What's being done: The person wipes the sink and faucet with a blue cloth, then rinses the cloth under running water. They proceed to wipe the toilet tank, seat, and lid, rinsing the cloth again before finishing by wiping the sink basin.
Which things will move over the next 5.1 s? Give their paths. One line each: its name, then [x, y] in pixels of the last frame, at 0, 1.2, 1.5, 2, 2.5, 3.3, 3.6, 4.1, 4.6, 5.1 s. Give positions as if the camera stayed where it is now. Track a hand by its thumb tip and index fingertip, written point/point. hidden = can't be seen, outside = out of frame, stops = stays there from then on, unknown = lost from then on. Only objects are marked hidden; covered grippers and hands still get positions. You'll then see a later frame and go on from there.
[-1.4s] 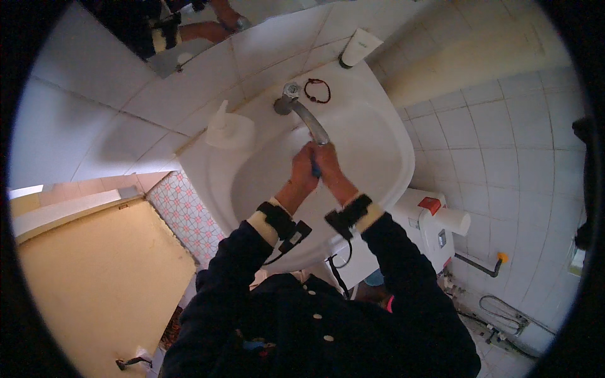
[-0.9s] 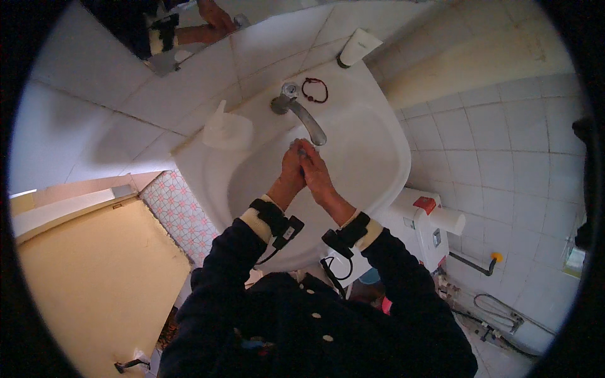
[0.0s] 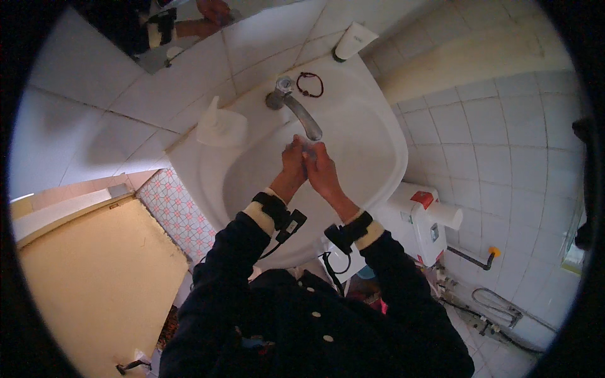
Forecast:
left hand: [295, 137]/[306, 141] [303, 148]/[305, 148] [294, 143]/[303, 141] [298, 144]/[307, 144] [305, 143]/[312, 147] [296, 143]/[305, 143] [297, 139]/[309, 140] [294, 135]/[302, 136] [297, 138]/[312, 145] [294, 141]/[306, 145]
right hand: [304, 156]/[311, 151] [322, 135]/[318, 130] [334, 137]/[326, 133] [315, 141]/[310, 144] [307, 142]/[312, 141] [312, 143]/[313, 142] [297, 153]/[306, 148] [311, 153]/[311, 149] [315, 143]/[311, 142] [295, 158]/[299, 154]

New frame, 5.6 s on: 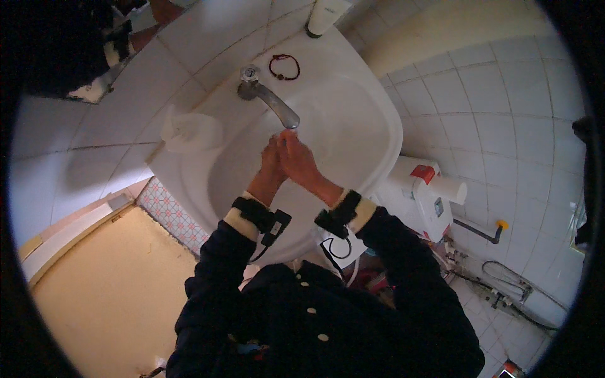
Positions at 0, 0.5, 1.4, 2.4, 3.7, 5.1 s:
blue and white cloth: [289, 146] [292, 149] [280, 146] [294, 153] [298, 163] [292, 168]
left hand: [276, 131]/[290, 130] [280, 131]/[296, 132] [272, 132]/[276, 134] [281, 135]/[284, 136] [287, 141]/[294, 144] [328, 168]/[327, 165]
right hand: [278, 147]/[283, 139] [293, 123]/[292, 124] [349, 142]/[349, 143] [353, 163]/[358, 151] [445, 181]/[423, 163] [410, 170]/[371, 167]

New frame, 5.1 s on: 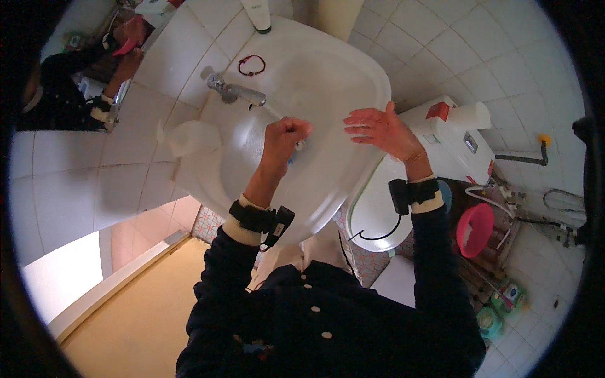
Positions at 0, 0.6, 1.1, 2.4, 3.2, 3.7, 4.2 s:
left hand: [308, 129]/[309, 128] [302, 144]/[307, 139] [328, 152]/[331, 147] [380, 161]/[378, 152] [387, 138]/[390, 133] [342, 109]/[366, 104] [248, 142]/[247, 136]
right hand: [392, 100]/[352, 115] [446, 126]/[430, 123] [340, 160]/[339, 155] [402, 115]/[385, 114] [470, 116]/[430, 102] [372, 153]/[367, 116] [266, 103]/[240, 80]

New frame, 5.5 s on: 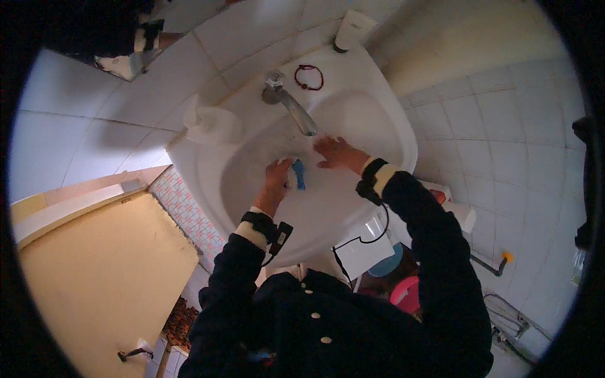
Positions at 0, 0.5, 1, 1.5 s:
blue and white cloth: [295, 173] [289, 173] [291, 171] [308, 159]
left hand: [290, 164]/[291, 161] [284, 179]/[282, 164] [277, 155]/[286, 159] [295, 146]/[302, 144]
right hand: [323, 168]/[318, 149] [303, 164]/[303, 147] [298, 155]/[291, 148] [309, 140]/[307, 142]

